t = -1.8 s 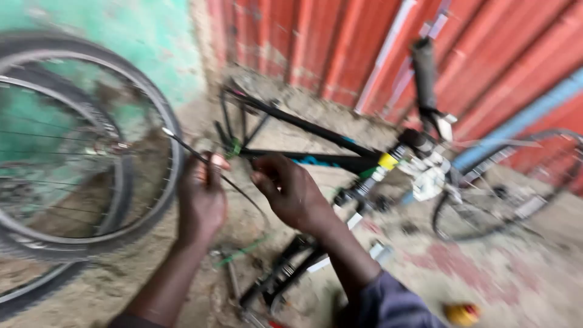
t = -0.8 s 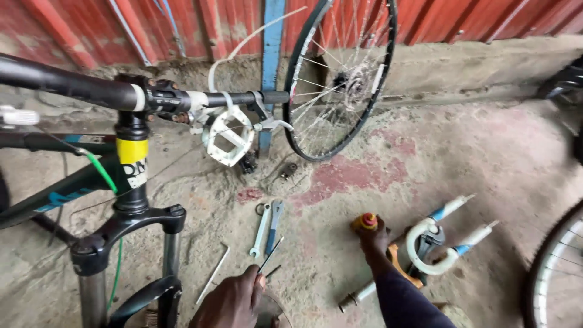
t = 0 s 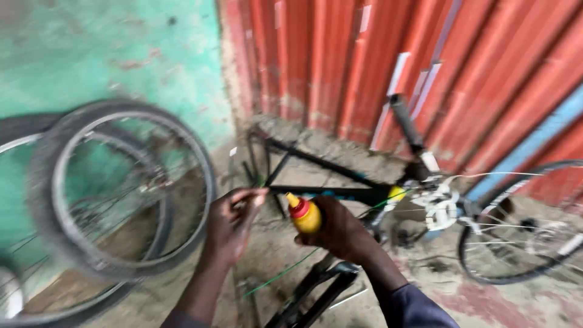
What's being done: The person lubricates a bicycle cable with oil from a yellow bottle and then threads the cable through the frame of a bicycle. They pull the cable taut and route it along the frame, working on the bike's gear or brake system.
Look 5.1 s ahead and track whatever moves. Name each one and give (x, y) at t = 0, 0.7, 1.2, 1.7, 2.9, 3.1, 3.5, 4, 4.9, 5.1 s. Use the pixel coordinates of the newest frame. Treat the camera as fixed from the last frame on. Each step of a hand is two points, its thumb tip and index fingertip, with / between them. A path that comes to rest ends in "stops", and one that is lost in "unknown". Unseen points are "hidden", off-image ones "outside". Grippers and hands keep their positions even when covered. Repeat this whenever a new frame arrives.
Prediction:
yellow oil bottle with red cap: (305, 215) (251, 249) (263, 235) (260, 241) (267, 235) (271, 237) (273, 237) (276, 235) (308, 206) (298, 214)
black cable housing: (244, 187) (218, 216) (224, 204) (235, 195) (233, 203) (207, 204) (208, 220) (242, 253) (217, 287) (207, 291)
black cable housing: (341, 302) (208, 315) (225, 313) (230, 297) (208, 215) (171, 206) (158, 207) (204, 209) (306, 183) (250, 222)
left hand: (260, 200)/(263, 192) (251, 237)/(253, 226) (266, 227)/(239, 223) (249, 220)/(256, 214) (204, 206)/(250, 216) (183, 196)/(221, 212) (193, 211)/(210, 221) (218, 214)/(234, 234) (228, 224)/(227, 251) (223, 229)/(218, 254)
right hand: (306, 239)/(310, 210) (259, 273)/(256, 240) (254, 263)/(275, 223) (271, 238)/(261, 232) (280, 228)/(269, 231) (279, 229)/(269, 233) (278, 229)/(278, 235) (287, 226)/(277, 229) (320, 197)/(309, 193) (304, 206)/(297, 209)

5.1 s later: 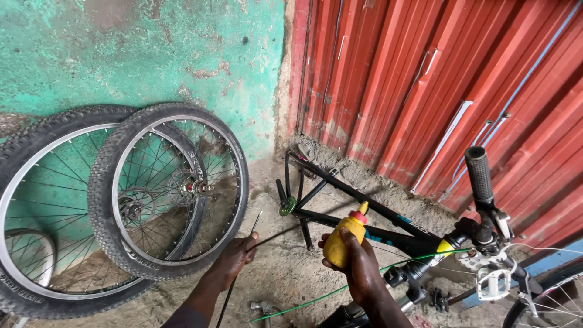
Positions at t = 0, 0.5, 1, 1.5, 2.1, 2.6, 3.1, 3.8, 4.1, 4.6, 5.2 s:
yellow oil bottle with red cap: (344, 239) (345, 236) (341, 232) (338, 234) (330, 234) (360, 220) (357, 224) (365, 218) stops
black cable housing: (230, 292) (246, 285) (259, 284) (266, 287) (239, 313) (276, 302) (275, 313) (279, 320) (277, 322) stops
black cable housing: (282, 232) (289, 290) (280, 301) (309, 302) hidden hidden hidden hidden hidden hidden hidden
left hand: (255, 233)/(246, 257) (274, 236)/(259, 253) (290, 234)/(271, 252) (292, 229)/(295, 243) (252, 206)/(268, 214) (293, 219)/(310, 232) (309, 229)/(324, 234) (315, 241)/(325, 240) stops
right hand: (346, 231)/(336, 231) (341, 228)/(340, 227) (334, 228)/(337, 224) (325, 224)/(334, 229) (319, 242)/(339, 227) (388, 210)/(360, 213) (384, 209)/(366, 211) (364, 207)/(381, 207) stops

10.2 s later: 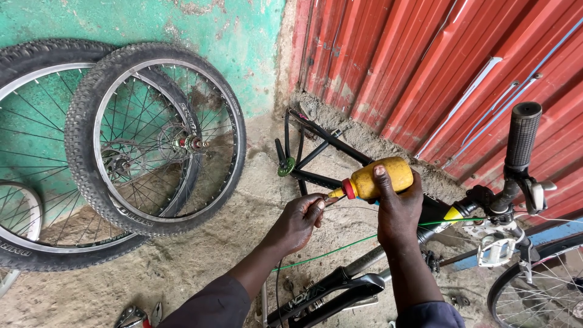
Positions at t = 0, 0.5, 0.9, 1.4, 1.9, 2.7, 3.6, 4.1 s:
yellow oil bottle with red cap: (379, 179) (394, 176) (400, 176) (404, 175) (407, 176) (412, 179) (405, 186) (352, 182)
black cable housing: (277, 284) (284, 262) (266, 241) (176, 251) stops
black cable housing: hidden hidden (299, 283) (310, 313) (324, 320) hidden (157, 179) outside
left hand: (322, 204)/(332, 203) (301, 188)/(296, 187) (278, 159)/(280, 157) (303, 272)/(355, 305) (301, 314)/(319, 317) (53, 270)/(43, 286) (147, 205)/(145, 212) (75, 299)/outside
right hand: (379, 163)/(392, 167) (398, 157)/(406, 168) (409, 158)/(415, 170) (418, 166)/(416, 164) (419, 166)/(419, 163) (424, 158)/(425, 170) (427, 175)/(406, 172) (361, 183)/(351, 174)

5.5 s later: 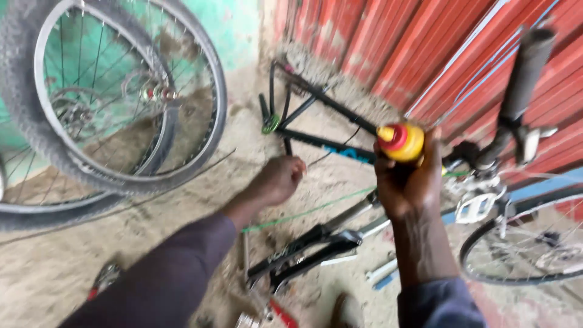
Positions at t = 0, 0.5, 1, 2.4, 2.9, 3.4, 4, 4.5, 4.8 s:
yellow oil bottle with red cap: (402, 143) (452, 166) (522, 184) outside (576, 238) (534, 249) (533, 229) stops
thin steel inner cable: (319, 178) (361, 166) (414, 185) (471, 203) (406, 200) (426, 208) (369, 218) stops
left hand: (301, 177)/(304, 174) (351, 177)/(357, 175) (402, 190)/(404, 185) (457, 202)/(450, 208) (458, 197)/(477, 198) (468, 208)/(461, 213) (457, 221)/(462, 219) (465, 223)/(471, 217) (464, 223)/(471, 218)
right hand: (441, 122)/(405, 129) (500, 155)/(468, 160) (573, 182)/(536, 177) outside outside (564, 251)/(552, 248) (542, 221)/(559, 231) stops

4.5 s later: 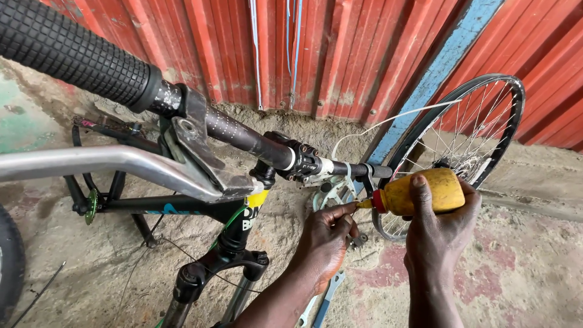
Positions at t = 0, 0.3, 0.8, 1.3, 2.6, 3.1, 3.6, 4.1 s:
yellow oil bottle with red cap: (418, 193) (419, 195) (408, 207) (392, 224) (290, 235) (207, 248) (22, 298) outside
thin steel inner cable: (235, 284) (235, 286) (232, 278) (228, 273) (254, 234) (217, 242) (102, 292) outside
left hand: (353, 223)/(359, 207) (351, 223)/(359, 208) (342, 233)/(350, 223) (328, 251)/(336, 239) (263, 251)/(255, 231) (215, 255)/(207, 234) (97, 304)/(107, 292) outside
right hand: (416, 182)/(449, 180) (418, 184)/(449, 181) (399, 197)/(440, 189) (377, 217)/(426, 201) (272, 233)/(332, 201) (173, 256)/(245, 201) outside/(76, 225) outside

